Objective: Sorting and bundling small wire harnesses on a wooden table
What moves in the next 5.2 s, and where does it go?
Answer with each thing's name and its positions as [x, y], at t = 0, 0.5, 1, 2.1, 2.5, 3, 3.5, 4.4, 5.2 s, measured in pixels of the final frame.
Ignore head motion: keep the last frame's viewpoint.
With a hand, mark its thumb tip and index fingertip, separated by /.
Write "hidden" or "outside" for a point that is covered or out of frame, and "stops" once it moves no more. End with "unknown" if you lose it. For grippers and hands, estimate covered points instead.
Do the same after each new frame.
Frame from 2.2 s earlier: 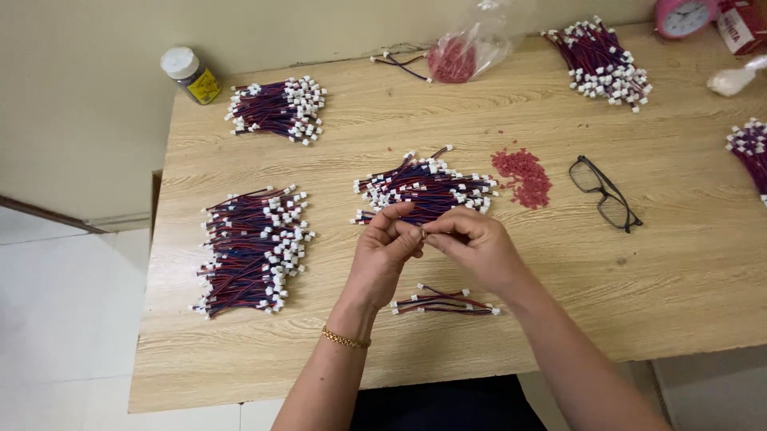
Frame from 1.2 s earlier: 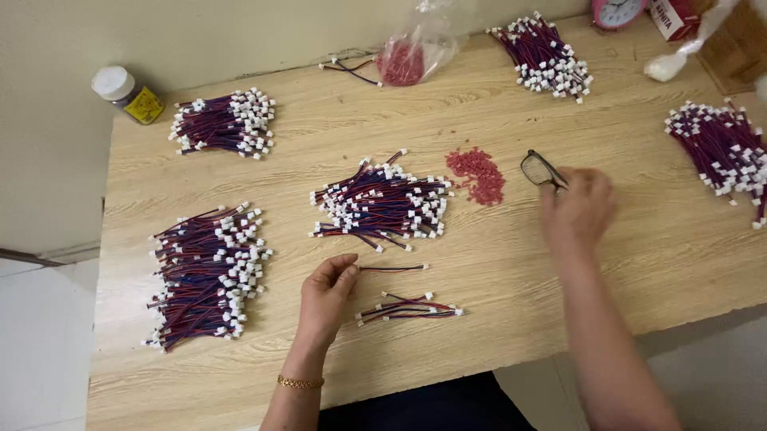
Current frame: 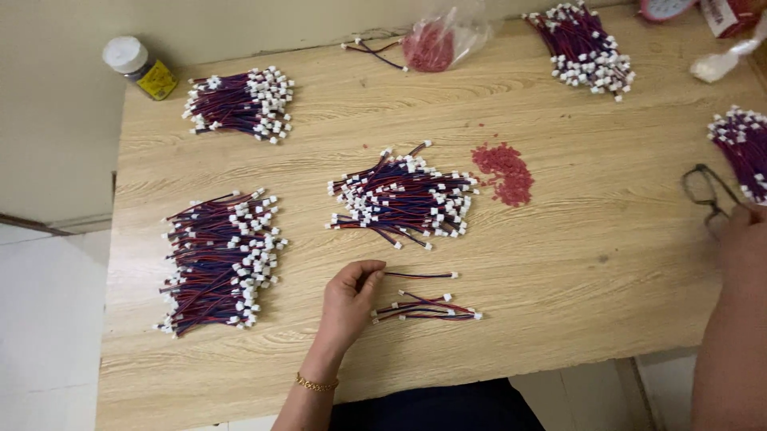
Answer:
red and blue wire harness: hidden hidden hidden [389, 233] [396, 240] [406, 239] [397, 243] [409, 250] [408, 259]
left hand: [380, 275]/[385, 267] [349, 247]/[350, 241] [371, 215]/[365, 197] [368, 239]/[370, 223] [370, 244]/[377, 234] [380, 250]/[384, 240] [378, 247]/[383, 236] [390, 249]/[395, 236] [393, 254]/[383, 231]
right hand: [739, 222]/[740, 217] [590, 196]/[587, 183] [460, 233]/[452, 221] [493, 205]/[495, 198] [503, 208]/[503, 202] [474, 211]/[478, 205] [483, 212]/[490, 208] [411, 256]/[405, 246] [401, 262]/[397, 256]

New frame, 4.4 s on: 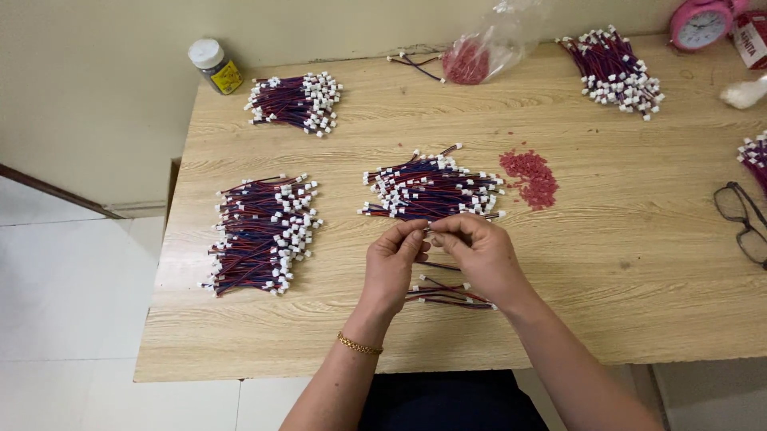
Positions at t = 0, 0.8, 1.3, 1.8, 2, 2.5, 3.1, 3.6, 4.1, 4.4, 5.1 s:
red and blue wire harness: [436, 229] [432, 232] [428, 240] [432, 246] [439, 254] stops
red and blue wire harness: hidden hidden hidden hidden hidden hidden [428, 208] [448, 217] [434, 211] [433, 225] [439, 236]
left hand: [418, 233]/[423, 223] [421, 238]/[413, 218] [417, 245]/[410, 218] [419, 253]/[418, 229] [394, 220]/[393, 210] [399, 204]/[399, 198] [401, 216]/[401, 212] [412, 223]/[411, 213] [402, 220]/[400, 212] [417, 226]/[418, 217] [422, 237]/[415, 219]
right hand: [437, 236]/[433, 227] [428, 241]/[425, 236] [423, 251]/[420, 245] [427, 255]/[420, 250] [427, 260]/[421, 255] [511, 221]/[510, 212] [515, 202]/[518, 202] [478, 226]/[474, 211] [471, 218]/[471, 206] [437, 230]/[432, 223] [427, 235]/[424, 229]

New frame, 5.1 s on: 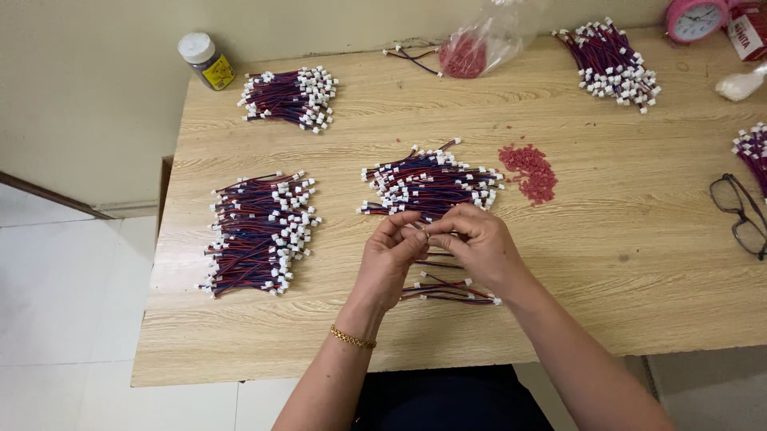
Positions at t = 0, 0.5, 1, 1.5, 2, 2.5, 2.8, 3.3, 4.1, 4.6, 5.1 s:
red and blue wire harness: [442, 233] [446, 237] [453, 240] [452, 248] [444, 273] [444, 273] [444, 273] [444, 273] [444, 273] hidden hidden
red and blue wire harness: hidden hidden hidden hidden [423, 219] [430, 219] [437, 226] stops
left hand: [424, 234]/[416, 216] [423, 236]/[417, 214] [432, 242]/[423, 214] [405, 238]/[402, 216] [404, 213]/[400, 205] [411, 218]/[405, 207] [401, 222]/[397, 216] [403, 228]/[401, 221] [406, 228]/[406, 221] [414, 230]/[416, 222] [419, 233]/[411, 219]
right hand: [429, 233]/[426, 227] [431, 239]/[426, 230] [439, 247]/[432, 238] [432, 247]/[423, 242] [473, 238]/[468, 231] [530, 213]/[533, 204] [530, 207]/[534, 205] [532, 214]/[537, 208] [539, 209]/[540, 203] [435, 237]/[433, 225] [430, 232]/[430, 229]

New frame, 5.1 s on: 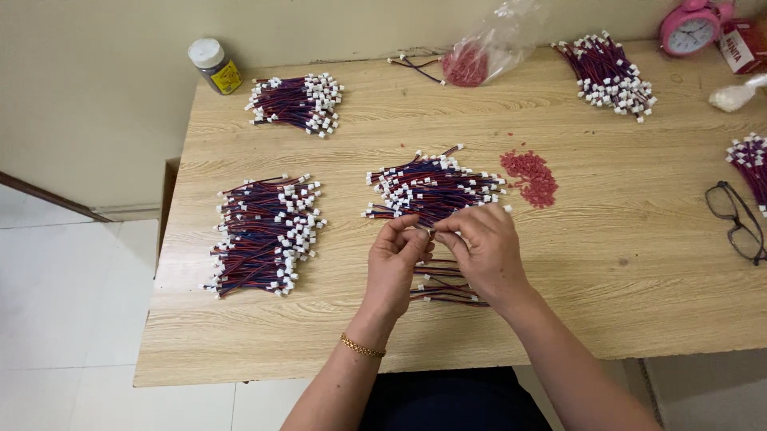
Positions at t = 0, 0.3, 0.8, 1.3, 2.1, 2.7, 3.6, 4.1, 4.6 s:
red and blue wire harness: [441, 232] [442, 236] [444, 239] [447, 243] [448, 267] [448, 267] [448, 267] [448, 267] hidden
red and blue wire harness: hidden hidden hidden hidden [420, 218] [426, 217] [438, 222] [444, 227] [439, 238]
left hand: [424, 233]/[416, 220] [427, 236]/[420, 220] [425, 238]/[420, 219] [432, 245]/[428, 222] [401, 218]/[401, 203] [406, 221]/[403, 206] [410, 226]/[412, 219] [419, 227]/[420, 225] [420, 232]/[420, 240]
right hand: [436, 231]/[436, 228] [435, 238]/[434, 235] [432, 238]/[432, 233] [439, 254]/[436, 243] [454, 255]/[449, 249] [534, 216]/[534, 206] [532, 219]/[536, 220] [463, 239]/[458, 225] [434, 241]/[434, 236]

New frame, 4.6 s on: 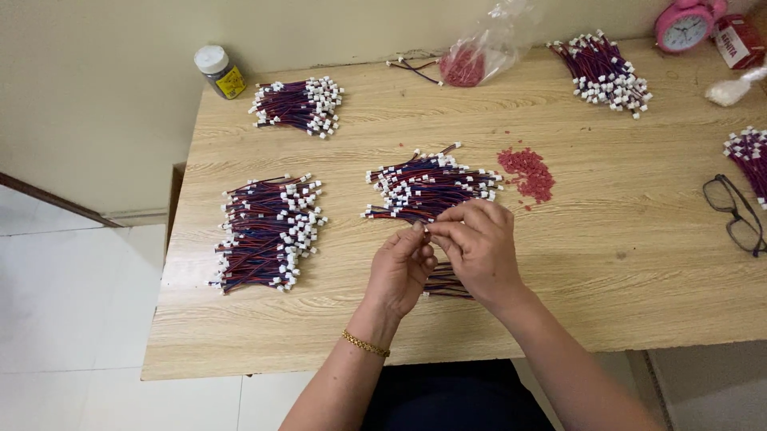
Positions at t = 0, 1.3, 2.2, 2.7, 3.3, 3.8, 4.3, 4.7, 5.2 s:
red and blue wire harness: [436, 231] [443, 246] [450, 273] [450, 273] [450, 273] hidden hidden hidden hidden
red and blue wire harness: hidden hidden [418, 218] [418, 215] [428, 222] [431, 230] [434, 236] [437, 241] [446, 249]
left hand: [418, 226]/[418, 233] [416, 239]/[411, 224] [400, 221]/[397, 212] [391, 212]/[393, 204] [403, 230]/[405, 222] [414, 236]/[415, 227] [420, 239]/[417, 225] [422, 242]/[417, 224] [423, 249]/[418, 227]
right hand: [430, 232]/[430, 227] [430, 253]/[424, 242] [474, 241]/[469, 232] [524, 213]/[530, 208] [543, 205]/[546, 204] [434, 245]/[433, 231] [429, 237]/[426, 234] [427, 243]/[425, 240] [432, 253]/[429, 246]

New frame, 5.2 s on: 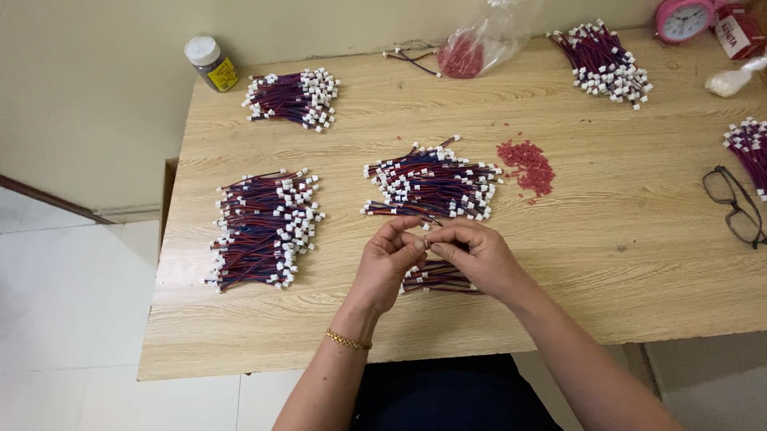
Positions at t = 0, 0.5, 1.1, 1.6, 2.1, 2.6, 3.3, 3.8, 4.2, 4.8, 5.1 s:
red and blue wire harness: hidden hidden [411, 213] [418, 206] [425, 216] [430, 221] [434, 230] [439, 236] [448, 240] [460, 244] [454, 252]
left hand: [423, 243]/[418, 221] [417, 249]/[414, 230] [392, 209]/[390, 205] [390, 207]/[395, 201] [396, 220]/[400, 214] [412, 223]/[414, 217] [421, 230]/[416, 217] [423, 234]/[417, 215] [422, 239]/[416, 218] [399, 228]/[400, 215] [373, 208]/[374, 198]
right hand: [433, 247]/[430, 240] [429, 253]/[423, 247] [515, 213]/[515, 204] [522, 203]/[528, 194] [519, 193]/[526, 192] [436, 232]/[429, 219] [429, 233]/[429, 230] [429, 240]/[428, 234] [432, 246]/[429, 240] [439, 245]/[432, 241] [474, 240]/[464, 228]

